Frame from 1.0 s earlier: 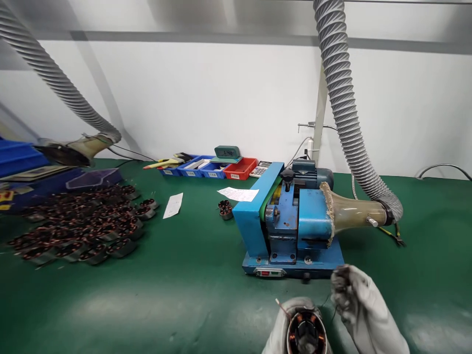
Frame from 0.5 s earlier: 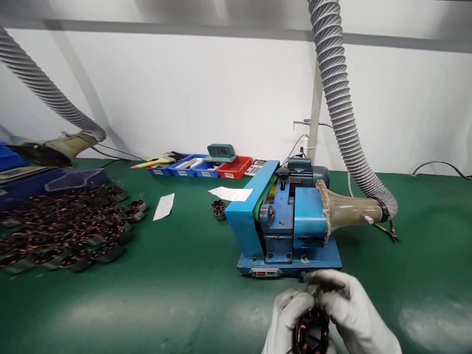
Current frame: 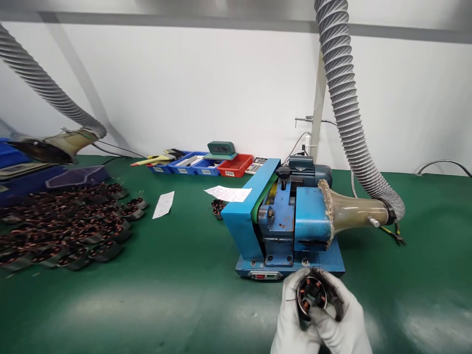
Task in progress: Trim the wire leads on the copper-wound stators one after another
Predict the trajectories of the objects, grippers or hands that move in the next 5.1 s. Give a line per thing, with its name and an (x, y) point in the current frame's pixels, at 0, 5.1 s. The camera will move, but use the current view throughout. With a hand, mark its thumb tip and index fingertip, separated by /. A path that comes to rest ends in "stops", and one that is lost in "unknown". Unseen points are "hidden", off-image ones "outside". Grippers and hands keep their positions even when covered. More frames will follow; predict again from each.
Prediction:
copper-wound stator: (312, 295) (98, 255)
left hand: (323, 298)/(305, 269) outside/(237, 321)
right hand: (313, 296)/(315, 269) (258, 347)/(255, 322)

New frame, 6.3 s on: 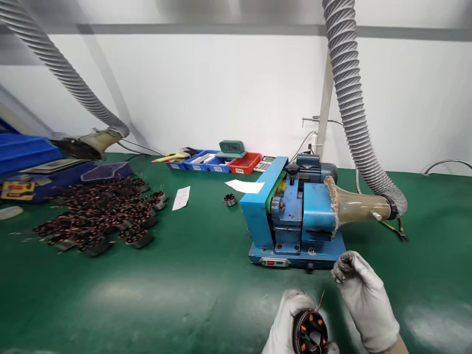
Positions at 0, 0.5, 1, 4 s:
copper-wound stator: hidden (320, 245) (322, 279) hidden
right hand: (349, 264)/(344, 270) (310, 243)/(315, 240) (314, 284)/(315, 260) (339, 266)/(335, 252)

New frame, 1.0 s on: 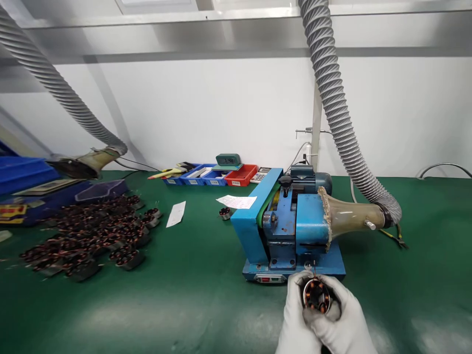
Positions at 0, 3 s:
right hand: (306, 302)/(309, 275) (331, 282)/(328, 265)

